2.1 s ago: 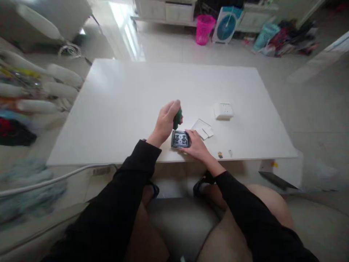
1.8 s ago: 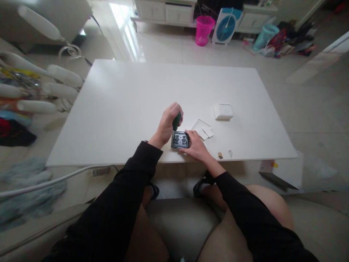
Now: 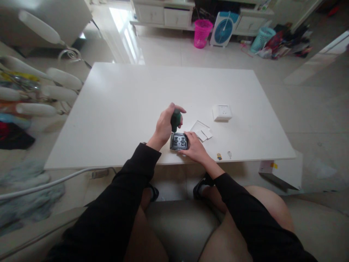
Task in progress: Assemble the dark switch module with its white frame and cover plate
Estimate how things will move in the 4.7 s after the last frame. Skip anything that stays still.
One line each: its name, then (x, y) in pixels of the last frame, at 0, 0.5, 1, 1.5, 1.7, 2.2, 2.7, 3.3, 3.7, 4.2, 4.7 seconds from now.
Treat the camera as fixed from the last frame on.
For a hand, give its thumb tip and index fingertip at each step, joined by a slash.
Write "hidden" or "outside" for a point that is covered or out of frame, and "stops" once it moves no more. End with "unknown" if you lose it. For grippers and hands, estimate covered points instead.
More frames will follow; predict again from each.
left hand: (178, 100)/(183, 116) (175, 99)/(181, 115) (176, 100)/(182, 117) (183, 104)/(183, 123) (180, 101)/(183, 118) (181, 103)/(184, 119) (179, 103)/(183, 119) (176, 99)/(182, 117) (186, 107)/(178, 120) (172, 99)/(178, 120) (178, 99)/(186, 116)

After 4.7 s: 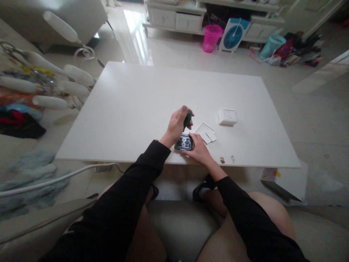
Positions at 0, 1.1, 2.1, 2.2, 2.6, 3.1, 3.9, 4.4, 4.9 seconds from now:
green-handled screwdriver: (187, 122) (166, 130) (167, 129) (158, 135) stops
white rocker cover plate: (212, 136) (212, 136) (211, 133) (210, 131) (193, 135) (185, 137) (187, 142) stops
left hand: (187, 102)/(192, 118) (166, 134)/(166, 129) (165, 134)/(167, 124) (170, 133)/(174, 123) (192, 137)/(189, 139) (188, 137)/(188, 134) (182, 153)/(185, 139) stops
right hand: (182, 151)/(186, 133) (181, 153)/(186, 133) (212, 137)/(211, 136) (207, 134)/(208, 135) (189, 142)/(194, 131) (191, 143)/(192, 132) (188, 149)/(184, 139) stops

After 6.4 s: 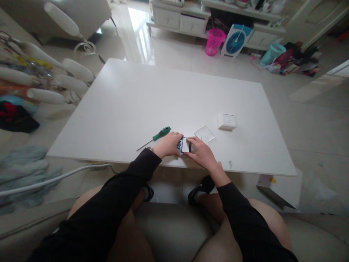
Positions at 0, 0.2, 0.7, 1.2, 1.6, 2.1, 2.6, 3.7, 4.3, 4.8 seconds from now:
white rocker cover plate: hidden hidden hidden hidden hidden hidden (204, 140) (186, 146) stops
right hand: (185, 152)/(184, 141) (184, 152)/(183, 141) (185, 150)/(184, 143) (184, 150)/(184, 142) (185, 151)/(185, 140) (186, 149)/(184, 140) (203, 145)/(201, 134) (184, 154)/(184, 145) stops

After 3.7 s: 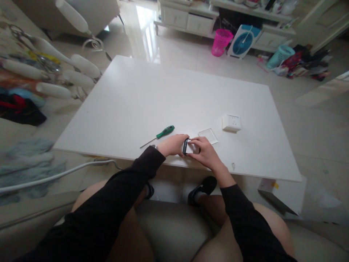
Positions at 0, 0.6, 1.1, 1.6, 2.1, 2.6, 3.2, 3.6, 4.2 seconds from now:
right hand: (187, 154)/(187, 145) (188, 151)/(187, 147) (188, 151)/(189, 146) (188, 151)/(189, 141) (189, 152)/(189, 140) (188, 152)/(188, 142) (189, 153)/(189, 140) (196, 153)/(196, 144) (194, 153)/(194, 146)

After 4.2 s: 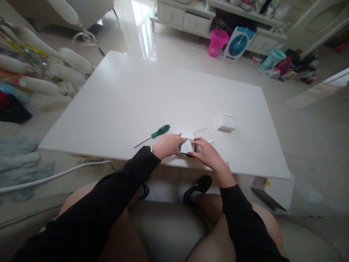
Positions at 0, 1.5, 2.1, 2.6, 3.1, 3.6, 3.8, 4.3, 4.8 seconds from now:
white square frame: (203, 135) (203, 126) (193, 130) (190, 140) (185, 143) stops
left hand: (181, 153)/(186, 142) (184, 138)/(183, 124) (188, 131)/(186, 129) (186, 140)/(188, 130) (178, 152)/(186, 135) (180, 151)/(182, 140) stops
right hand: (189, 153)/(189, 145) (211, 132)/(217, 131) (203, 136)/(207, 130) (190, 149)/(193, 132) (187, 152)/(186, 136) (187, 153)/(188, 136) stops

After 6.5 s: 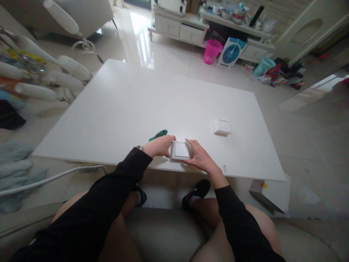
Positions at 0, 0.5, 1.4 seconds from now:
dark switch module: (181, 151) (182, 147) (183, 144)
white square frame: (182, 151) (183, 148) (185, 145)
left hand: (168, 157)/(175, 144) (174, 146)/(178, 140) (180, 141)/(183, 134)
right hand: (184, 161)/(183, 140) (190, 155)/(183, 139) (184, 154)/(188, 137)

